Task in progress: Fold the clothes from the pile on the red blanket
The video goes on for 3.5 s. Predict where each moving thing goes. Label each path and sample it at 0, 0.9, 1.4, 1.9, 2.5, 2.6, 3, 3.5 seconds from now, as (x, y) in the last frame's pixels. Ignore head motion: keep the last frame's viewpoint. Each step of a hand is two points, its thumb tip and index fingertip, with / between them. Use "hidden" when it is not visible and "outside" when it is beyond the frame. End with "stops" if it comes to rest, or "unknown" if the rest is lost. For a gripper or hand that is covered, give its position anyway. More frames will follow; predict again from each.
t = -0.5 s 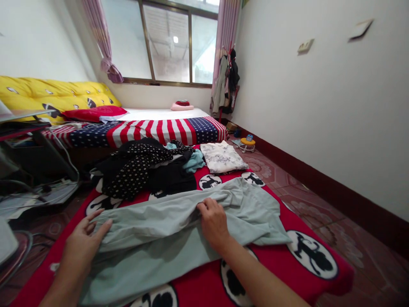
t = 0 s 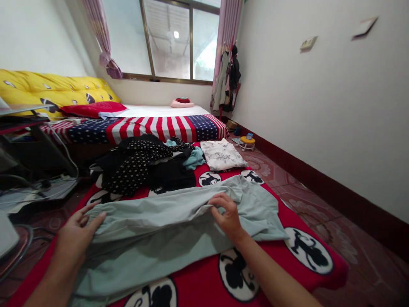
light green pants: (180, 232) (167, 235) (168, 232) (177, 236) (180, 233) (181, 233) (182, 233) (199, 220)
left hand: (108, 211)/(97, 204) (206, 230)/(213, 224) (203, 232)/(210, 235) (184, 218)/(191, 215) (188, 240)/(182, 208) (188, 240)/(183, 208) (187, 240)/(183, 209) (182, 236)/(176, 209)
right hand: (213, 207)/(208, 207) (233, 192)/(232, 196) (234, 180)/(236, 187) (225, 185)/(222, 182) (231, 192)/(230, 187) (237, 191)/(238, 184) (238, 188)/(239, 190) (183, 229)/(178, 215)

